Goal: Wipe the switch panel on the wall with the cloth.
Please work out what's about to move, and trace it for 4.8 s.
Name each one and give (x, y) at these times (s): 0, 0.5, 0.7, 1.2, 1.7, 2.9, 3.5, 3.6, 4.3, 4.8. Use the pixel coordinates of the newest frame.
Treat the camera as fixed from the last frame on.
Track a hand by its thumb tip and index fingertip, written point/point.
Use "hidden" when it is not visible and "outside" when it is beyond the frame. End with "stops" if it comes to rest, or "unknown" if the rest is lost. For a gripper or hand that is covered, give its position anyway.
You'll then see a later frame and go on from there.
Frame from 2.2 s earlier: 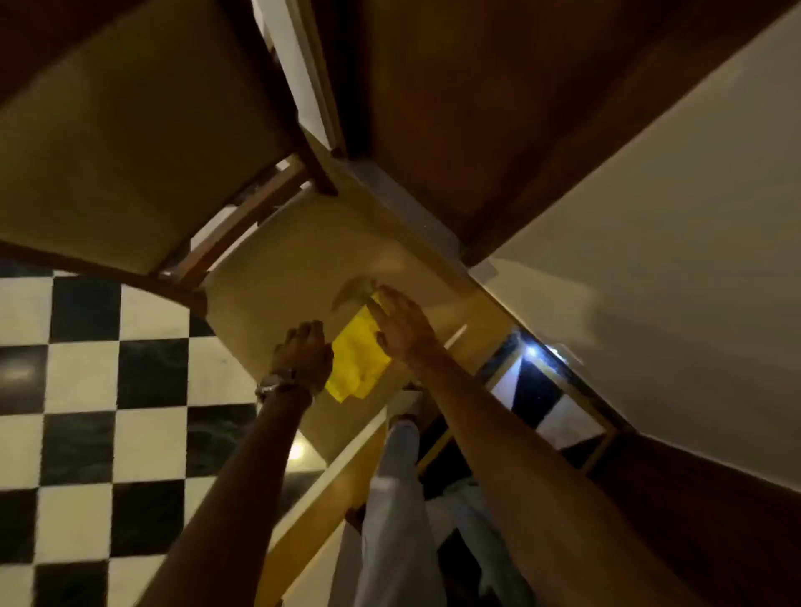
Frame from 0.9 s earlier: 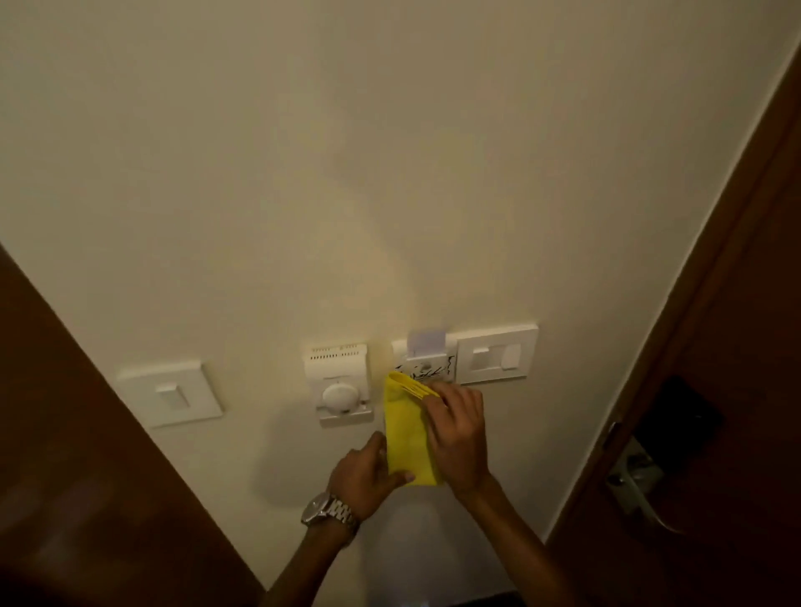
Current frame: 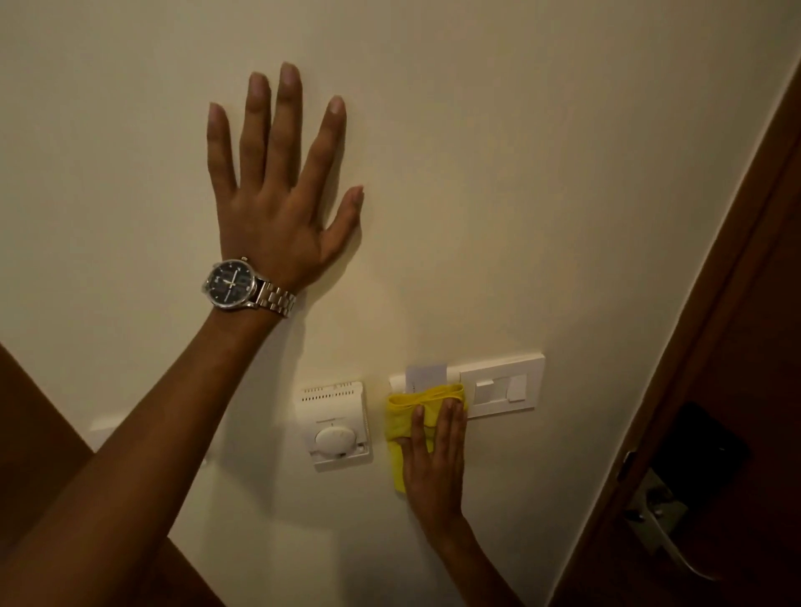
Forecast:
yellow cloth: (418, 426) (416, 429) (418, 436) (416, 424) (418, 429) (421, 401) (424, 424) (425, 412) (427, 427) (424, 427)
left hand: (347, 176)/(316, 95) (345, 174)/(314, 96) (345, 174)/(314, 95) (347, 175)/(318, 94) (348, 174)/(316, 94) (344, 172)/(311, 101) (342, 169)/(307, 94) (344, 172)/(308, 99) (346, 170)/(306, 102) (347, 174)/(304, 113)
right hand: (404, 433)/(426, 399) (401, 432)/(431, 399) (401, 439)/(426, 405) (407, 420)/(431, 386) (408, 429)/(432, 397) (403, 401)/(435, 363) (407, 425)/(440, 393) (404, 409)/(441, 377) (410, 426)/(448, 397) (405, 423)/(441, 393)

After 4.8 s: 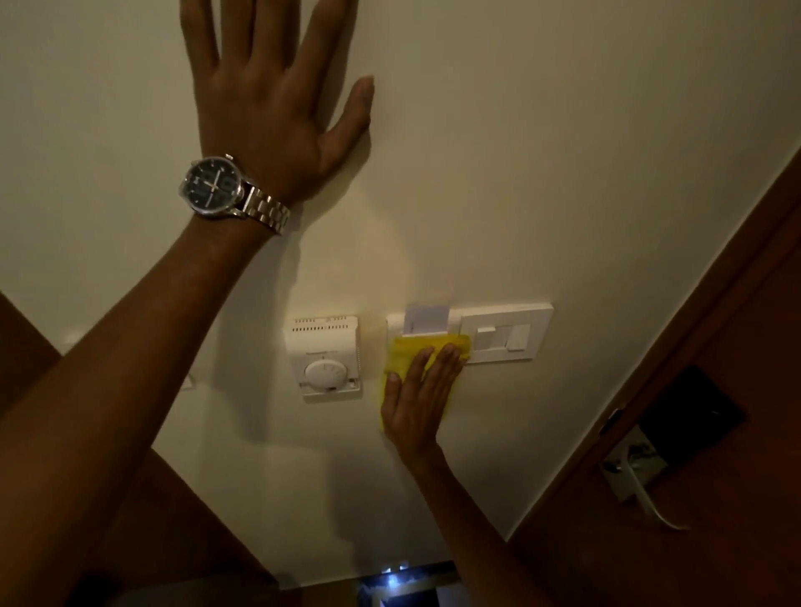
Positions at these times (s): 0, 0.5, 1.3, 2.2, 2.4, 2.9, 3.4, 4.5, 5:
yellow cloth: (419, 369) (411, 369) (423, 372) (418, 386) (416, 364) (418, 370) (419, 374) (420, 372) (409, 401)
left hand: (357, 58)/outside (357, 60)/outside (357, 64)/outside (357, 61)/outside (356, 63)/outside (356, 60)/outside (354, 59)/outside (355, 62)/outside (308, 401)/(304, 358)
right hand: (400, 364)/(440, 337) (383, 365)/(419, 339) (405, 375)/(435, 343) (393, 382)/(421, 352) (394, 364)/(425, 334) (398, 371)/(427, 338) (398, 369)/(432, 341) (402, 370)/(432, 337) (407, 392)/(435, 359)

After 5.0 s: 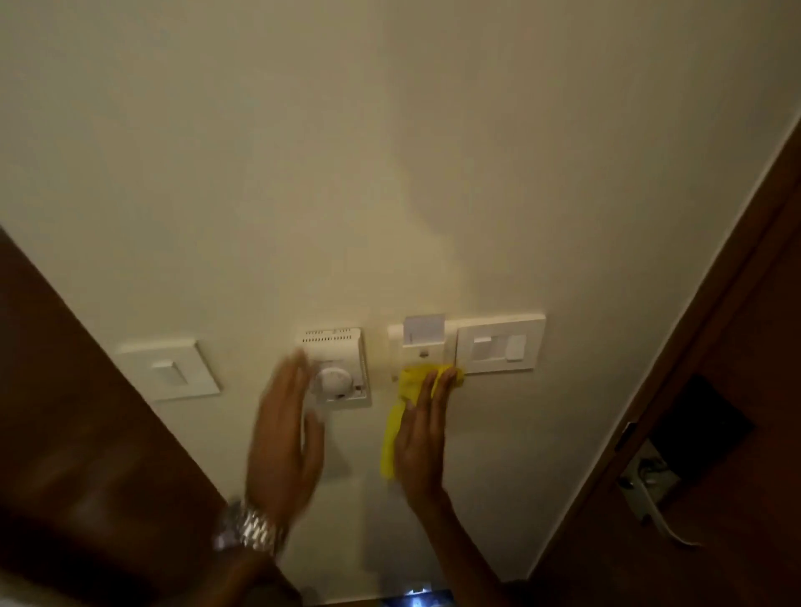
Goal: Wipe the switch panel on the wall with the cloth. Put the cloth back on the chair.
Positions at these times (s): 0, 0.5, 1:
yellow cloth: (412, 407) (318, 528) outside
left hand: (314, 403)/(311, 364) (327, 604)/(288, 528) outside
right hand: (410, 399)/(436, 367) (331, 481)/(331, 462) outside

